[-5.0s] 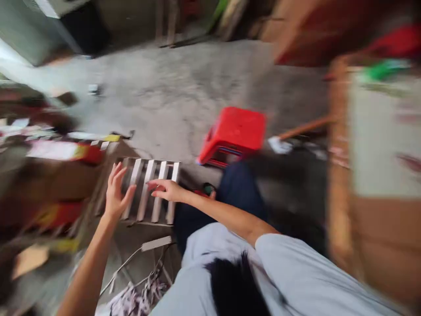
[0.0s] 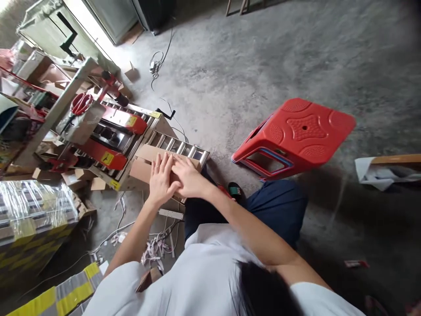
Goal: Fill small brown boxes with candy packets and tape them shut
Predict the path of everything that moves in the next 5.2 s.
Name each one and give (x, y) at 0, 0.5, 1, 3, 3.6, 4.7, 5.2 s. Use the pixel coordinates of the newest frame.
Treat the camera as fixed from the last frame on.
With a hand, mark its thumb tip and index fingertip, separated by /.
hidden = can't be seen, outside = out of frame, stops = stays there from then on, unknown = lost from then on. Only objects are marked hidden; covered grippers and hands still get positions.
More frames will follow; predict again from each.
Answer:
small brown cardboard box: (158, 169) (161, 168) (118, 142) hidden hidden hidden hidden
small brown cardboard box: hidden hidden hidden (210, 173) (157, 160) (169, 161) (166, 161)
left hand: (181, 178)/(170, 155) (192, 186)/(186, 160) (127, 147)/(123, 132) (178, 153)/(187, 158) (127, 155)/(131, 149) (150, 147)/(144, 135) (153, 151)/(159, 146)
right hand: (174, 184)/(167, 160) (173, 175)/(178, 155) (217, 188)/(217, 175) (251, 219)/(250, 227) (178, 172)/(165, 152) (161, 167)/(154, 158) (166, 152)/(162, 136)

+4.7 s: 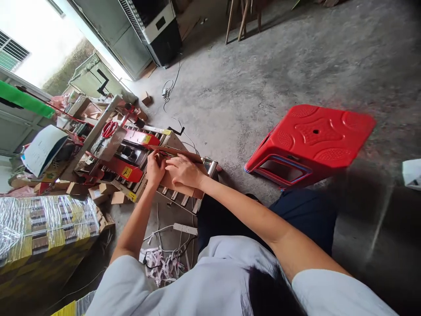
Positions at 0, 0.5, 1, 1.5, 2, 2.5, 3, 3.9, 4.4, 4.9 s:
small brown cardboard box: (179, 172) (176, 172) (178, 172) (175, 174) (174, 173) (143, 158) hidden hidden hidden hidden
small brown cardboard box: hidden hidden hidden hidden hidden hidden hidden hidden (194, 188) (154, 172)
left hand: (163, 160)/(158, 151) (166, 164)/(170, 160) (163, 163)/(167, 155) (155, 162)/(154, 153) (204, 191)/(197, 167) (148, 160)/(147, 149) (274, 193)/(277, 175) outside unknown
right hand: (173, 178)/(166, 170) (176, 164)/(173, 151) (178, 165)/(173, 153) (172, 171)/(170, 169) (197, 160)/(195, 153) (255, 193)/(258, 189) outside unknown

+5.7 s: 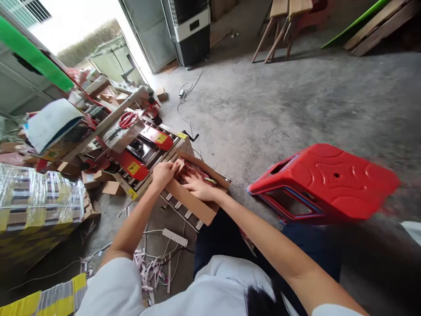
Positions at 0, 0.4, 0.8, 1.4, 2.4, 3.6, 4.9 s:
small brown cardboard box: (195, 186) (198, 193) (198, 188) (198, 185) (184, 185) (191, 178) (183, 172)
left hand: (176, 163)/(173, 173) (186, 168)/(187, 169) (190, 172)/(191, 176) (173, 157)/(172, 157) (181, 189)/(171, 175) (191, 180)/(187, 167) (216, 196)/(209, 172)
right hand: (184, 193)/(174, 185) (189, 181)/(184, 180) (189, 173)/(193, 155) (187, 208)/(189, 175) unknown

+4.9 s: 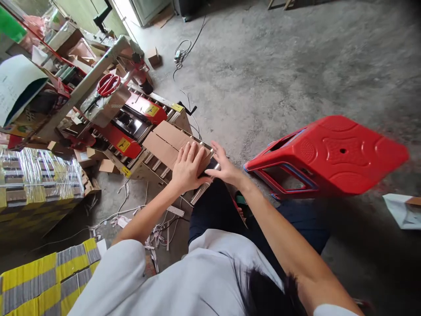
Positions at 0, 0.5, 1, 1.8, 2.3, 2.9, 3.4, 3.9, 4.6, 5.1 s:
small brown cardboard box: hidden hidden hidden hidden (328, 243) (185, 151) (191, 154) (193, 158) (194, 157) (192, 154)
right hand: (204, 171)/(209, 141) (261, 207)/(260, 190) unknown

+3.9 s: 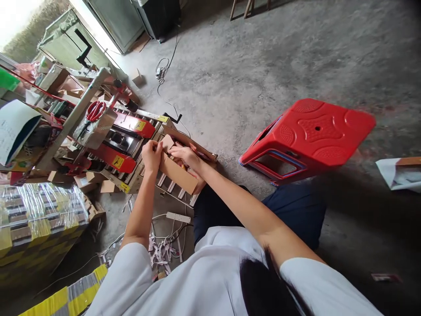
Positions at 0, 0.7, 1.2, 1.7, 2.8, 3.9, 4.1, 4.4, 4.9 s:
small brown cardboard box: (183, 162) (183, 161) (182, 158) (183, 157) (181, 163) (179, 159) (152, 150) (148, 151) (118, 153)
left hand: (161, 142)/(159, 146) (178, 147)/(173, 135) (174, 146)/(170, 134) (176, 145)/(170, 135) (170, 149)/(161, 137) (175, 170)/(179, 145) (180, 180)/(174, 145) (174, 162)/(172, 147) (158, 150)/(156, 129)
right hand: (172, 156)/(166, 155) (186, 167)/(190, 153) (173, 155)/(174, 148) (177, 162)/(183, 155) unknown

